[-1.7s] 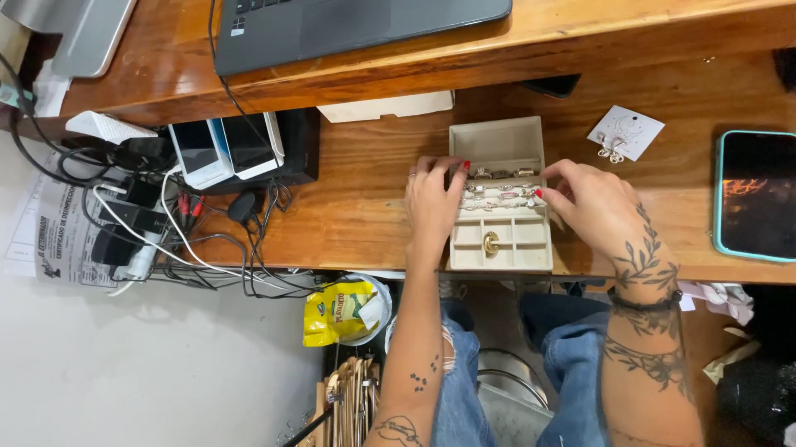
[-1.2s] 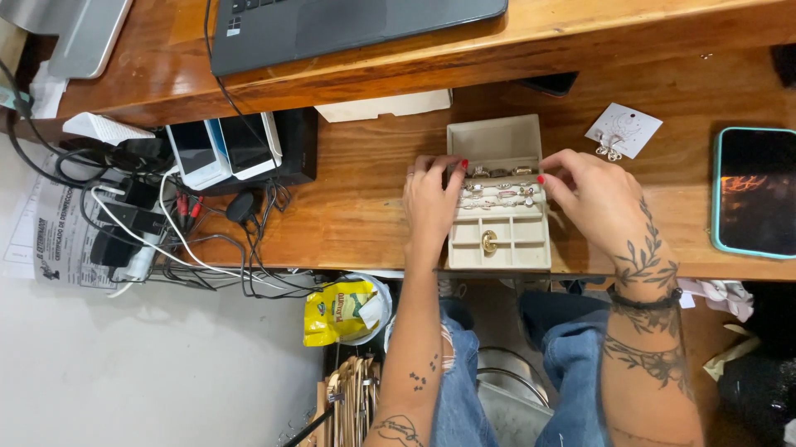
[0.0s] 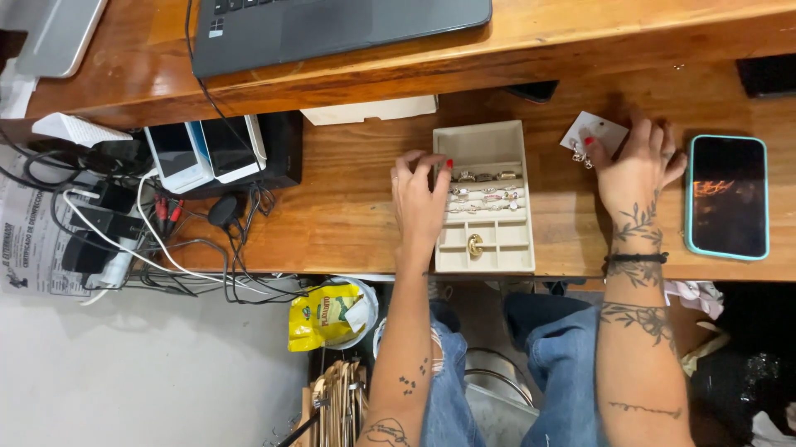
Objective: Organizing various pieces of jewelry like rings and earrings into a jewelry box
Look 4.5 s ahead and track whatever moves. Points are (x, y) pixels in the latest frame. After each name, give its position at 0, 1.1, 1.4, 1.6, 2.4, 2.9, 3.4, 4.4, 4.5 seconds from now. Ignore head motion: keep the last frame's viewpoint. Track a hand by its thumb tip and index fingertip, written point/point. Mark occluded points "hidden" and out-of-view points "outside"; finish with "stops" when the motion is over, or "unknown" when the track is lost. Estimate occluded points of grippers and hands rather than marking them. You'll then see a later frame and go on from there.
white earring card with earrings: (593, 137) (565, 151) (584, 136) (528, 142) (469, 141) (462, 148) (438, 141) stops
left hand: (445, 169)/(444, 160) (469, 176)/(467, 176) (466, 174)/(463, 170) (466, 172)/(464, 170) (469, 174)/(463, 170) (469, 174)/(460, 171) (466, 182)/(457, 176) (450, 177)/(445, 168) (447, 176)/(441, 163)
right hand: (587, 142)/(633, 117) (571, 171)/(572, 149) (599, 139)/(601, 127) (548, 143)/(549, 142) (484, 163)/(481, 157) (507, 163)/(507, 158) (533, 195)/(537, 185) (521, 186)/(518, 170) (517, 188)/(515, 170)

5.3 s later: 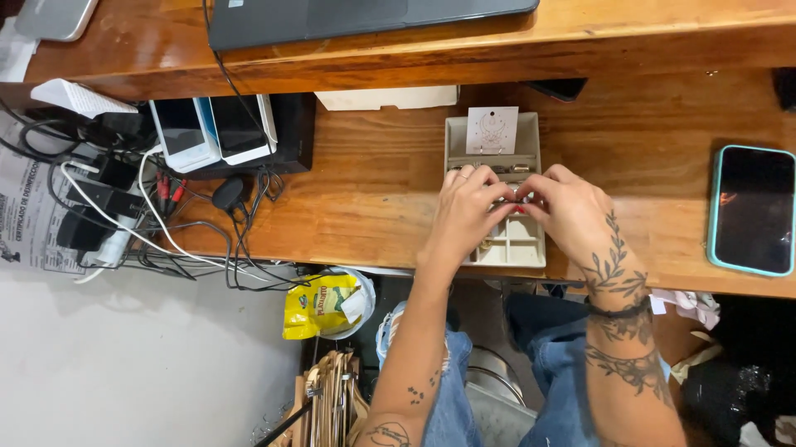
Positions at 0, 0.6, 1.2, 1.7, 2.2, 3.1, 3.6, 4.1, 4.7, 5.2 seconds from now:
ring with white stone: (522, 200) (515, 194) (524, 190) (576, 196) hidden hidden (580, 196) hidden hidden hidden
gold band ring: hidden hidden hidden hidden (499, 198) (524, 182) (585, 175) stops
gold ring with square stone: hidden hidden hidden hidden hidden hidden hidden hidden (484, 195) (414, 172)
left hand: (511, 207)/(509, 202) (507, 201)/(505, 200) (509, 200)/(504, 199) (509, 202)/(504, 195) (490, 199)/(483, 197) (486, 206)/(482, 198) (488, 203)/(482, 195) (488, 202)/(483, 196) (485, 199)/(482, 197) (409, 167)/(401, 170)
right hand: (530, 207)/(527, 201) (523, 205)/(529, 203) (529, 195)/(535, 187) (588, 187)/(580, 181) (507, 205)/(510, 198) (534, 179)/(537, 174) (597, 164)/(590, 162) (564, 161)/(565, 161) (513, 191)/(516, 181) (516, 192)/(517, 181)

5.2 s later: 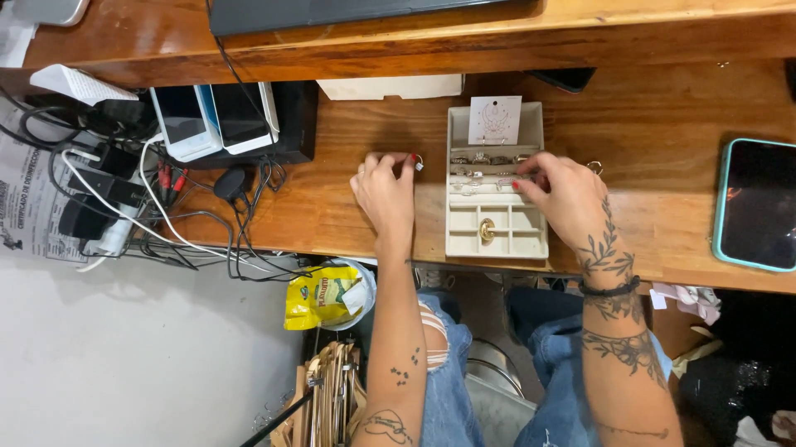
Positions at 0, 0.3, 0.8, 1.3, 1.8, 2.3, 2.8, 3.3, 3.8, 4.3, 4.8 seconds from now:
silver gemstone ring: hidden hidden (471, 188) (460, 179) (414, 183) (411, 182) (408, 181) (408, 181) (408, 181) hidden hidden
ring with pale stone: hidden hidden hidden hidden hidden hidden (525, 176) (571, 187) (568, 187) stops
rose gold ring: hidden hidden hidden hidden hidden hidden hidden hidden (506, 183) (507, 171) (576, 193)
left hand: (412, 158)/(404, 161) (435, 161)/(425, 156) (478, 196)/(468, 190) (464, 176)/(456, 174) (414, 174)/(403, 173) (471, 169)/(466, 166) (485, 183)/(479, 176) (481, 185)/(471, 181) stops
right hand: (520, 184)/(521, 173) (520, 185)/(521, 173) (521, 186)/(521, 174) (521, 185)/(522, 174) (521, 186)/(521, 171) (536, 176)/(537, 167) (532, 177)/(534, 168) (577, 174)/(572, 177) (534, 171)/(539, 164) (510, 171)/(514, 168) (583, 183)/(579, 184)

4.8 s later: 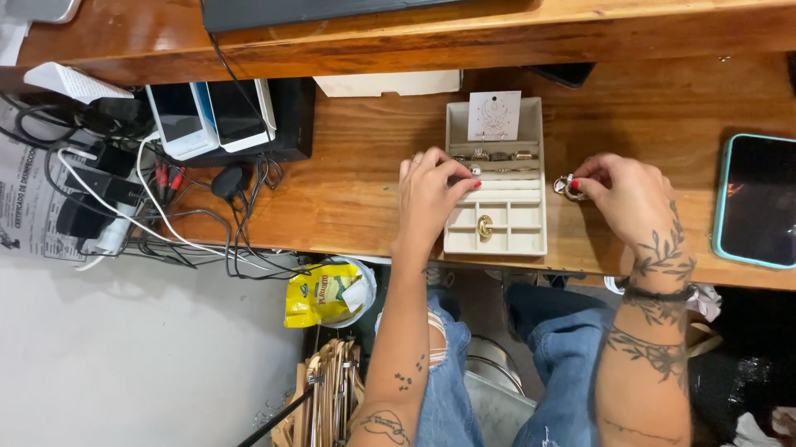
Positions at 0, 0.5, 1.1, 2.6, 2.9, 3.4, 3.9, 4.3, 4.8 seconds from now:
ornate silver ring: hidden hidden hidden hidden hidden (457, 172) (453, 168) (419, 165) (410, 176)
left hand: (477, 183)/(468, 178) (477, 183)/(470, 181) (475, 178)/(472, 179) (467, 193)/(461, 184) (464, 190)/(456, 181) (461, 179)/(454, 174) (458, 170)/(453, 167) (414, 157)/(411, 157) (402, 164)/(394, 165)
right hand: (582, 180)/(577, 181) (530, 179)/(530, 172) (521, 196)/(524, 186) (519, 194)/(522, 185) (521, 195)/(523, 186) (521, 195)/(524, 184) (518, 193)/(521, 184) (520, 195)/(521, 185) (535, 173)/(540, 168)

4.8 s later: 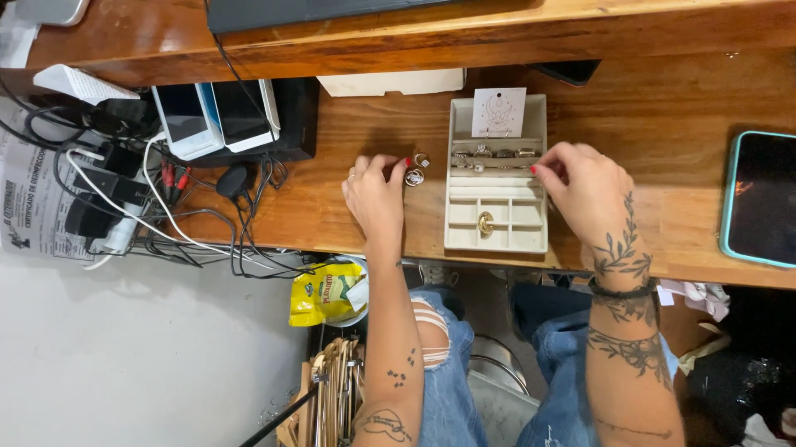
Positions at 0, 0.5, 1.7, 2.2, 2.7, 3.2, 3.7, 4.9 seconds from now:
thin gold ring: (502, 168) (502, 168) (491, 171) (504, 163) (592, 164) stops
left hand: (404, 163)/(396, 164) (485, 171)/(479, 166) (477, 172)/(475, 167) (476, 174)/(474, 168) (476, 173)/(473, 162) (477, 169)/(477, 171) (473, 166)/(473, 164) (460, 172)/(450, 167)
right hand: (538, 172)/(543, 166) (528, 168)/(529, 161) (495, 178)/(500, 171) (506, 162)/(512, 163) (606, 158)/(595, 155) (524, 180)/(523, 174) (520, 187)/(520, 182) (522, 187)/(520, 182)

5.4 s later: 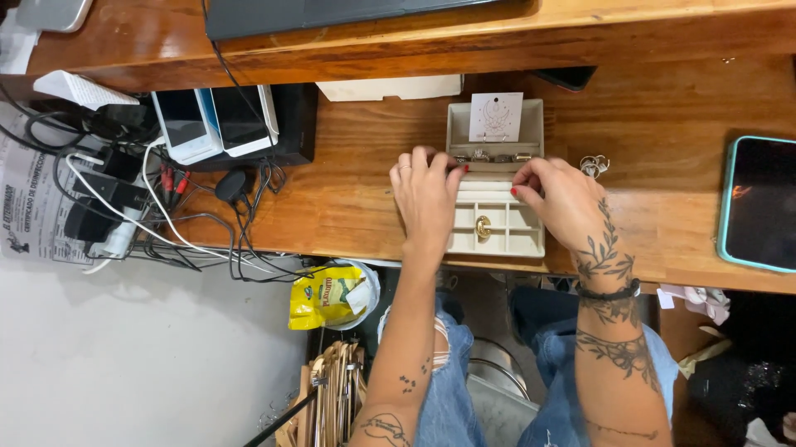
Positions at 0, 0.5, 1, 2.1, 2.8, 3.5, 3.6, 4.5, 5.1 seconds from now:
chunky gold ring: (522, 156) (522, 156) (522, 156) (568, 146) hidden hidden hidden (565, 147) hidden
dark metal ring: hidden hidden (501, 157) (501, 157) (498, 157) (515, 153) (540, 150) hidden hidden
left hand: (461, 174)/(450, 170) (436, 163)/(421, 163) (417, 165)/(402, 164) (483, 171)/(476, 160) (479, 172)/(475, 153) (484, 160)/(482, 147) (483, 160)/(482, 149) (486, 158)/(490, 144) (480, 158)/(487, 150)
right hand: (519, 191)/(518, 185) (520, 190)/(518, 184) (538, 174)/(538, 166) (570, 139)/(574, 134) (499, 164)/(503, 151) (515, 161)/(523, 151) (540, 151)/(549, 142) (512, 169)/(513, 164) (500, 156)/(501, 150)

